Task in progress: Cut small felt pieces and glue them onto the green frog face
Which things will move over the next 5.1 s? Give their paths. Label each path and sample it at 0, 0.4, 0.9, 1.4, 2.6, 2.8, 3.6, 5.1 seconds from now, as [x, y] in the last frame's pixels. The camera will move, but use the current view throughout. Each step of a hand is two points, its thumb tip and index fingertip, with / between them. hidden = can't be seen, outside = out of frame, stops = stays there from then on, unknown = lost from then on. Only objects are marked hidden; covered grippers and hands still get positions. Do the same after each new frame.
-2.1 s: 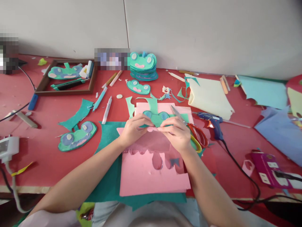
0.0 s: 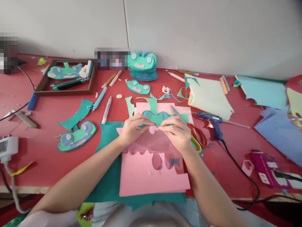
small pink felt heart: [153, 129] [153, 129] [154, 129] [154, 129] [155, 129] [155, 129] [163, 116] [158, 123]
left hand: [151, 126]/[154, 126] [151, 126]/[155, 126] [150, 124]/[153, 125] [150, 123]/[152, 122] [151, 125]/[153, 126] [151, 125]/[153, 126] [147, 119]/[149, 118] [149, 121]/[151, 122]
right hand: [162, 127]/[160, 131] [162, 127]/[160, 130] [162, 128]/[160, 131] [164, 127]/[160, 130] [162, 127]/[161, 129] [162, 127]/[161, 129] [164, 119]/[166, 119] [160, 120]/[162, 123]

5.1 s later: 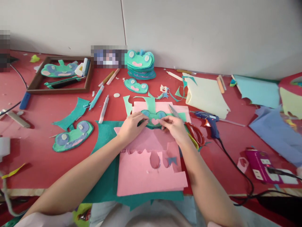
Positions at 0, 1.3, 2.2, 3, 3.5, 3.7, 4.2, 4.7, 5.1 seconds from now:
left hand: [147, 120]/[149, 121] [154, 135]/[155, 126] stops
right hand: [158, 119]/[160, 122] [156, 121]/[158, 124] [156, 121]/[159, 125] [160, 117]/[162, 123] [158, 121]/[161, 121] [162, 117]/[165, 117] [163, 117]/[166, 117] [158, 119]/[159, 120] [158, 119]/[160, 120]

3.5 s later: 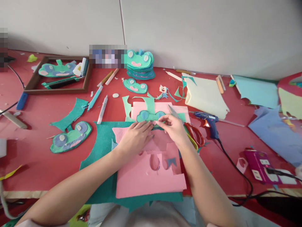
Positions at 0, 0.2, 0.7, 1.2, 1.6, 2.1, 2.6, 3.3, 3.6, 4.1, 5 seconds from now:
right hand: [157, 121]/[160, 122] [161, 117]/[164, 118] [162, 117]/[166, 117] [158, 119]/[159, 120] [157, 119]/[159, 121] [164, 114]/[162, 115] [163, 115]/[162, 114] [170, 112]/[167, 114] [168, 114]/[173, 107] [174, 112]/[173, 110] [164, 116]/[163, 116]

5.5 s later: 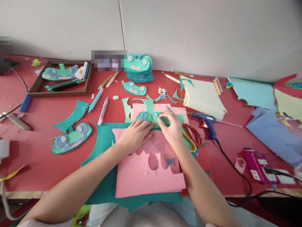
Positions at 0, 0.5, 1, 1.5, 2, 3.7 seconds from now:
green felt frog face with blue eyes: [151, 118] [152, 118] [155, 111] stops
left hand: [152, 134]/[154, 125] [152, 134]/[155, 125] [141, 116]/[138, 102] [157, 112]/[154, 114] [155, 114]/[152, 116] [157, 116]/[155, 118]
right hand: [161, 118]/[160, 118] [160, 119]/[160, 117] [169, 112]/[174, 107] [170, 110]/[173, 106] [161, 113]/[162, 117] [156, 114]/[160, 125]

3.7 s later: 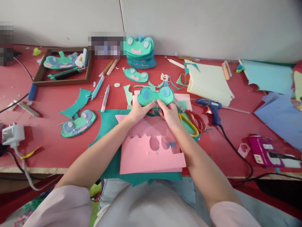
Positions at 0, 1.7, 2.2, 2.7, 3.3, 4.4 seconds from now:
left hand: [158, 101]/[156, 103] [158, 103]/[157, 105] [159, 104]/[158, 105] [160, 105]/[159, 106] [161, 106]/[159, 106] [162, 107]/[160, 106]
right hand: [157, 99]/[161, 111] [158, 100]/[162, 110] [159, 101]/[162, 111] [168, 97]/[163, 111] [163, 99]/[160, 107] [164, 100]/[163, 108]

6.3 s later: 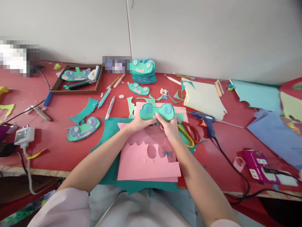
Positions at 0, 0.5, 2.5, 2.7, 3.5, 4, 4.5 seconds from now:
left hand: [158, 120]/[156, 120] [158, 120]/[155, 122] [155, 114]/[154, 113] [155, 113]/[153, 114] [154, 110]/[152, 110] [156, 112]/[152, 115] [158, 114]/[154, 116]

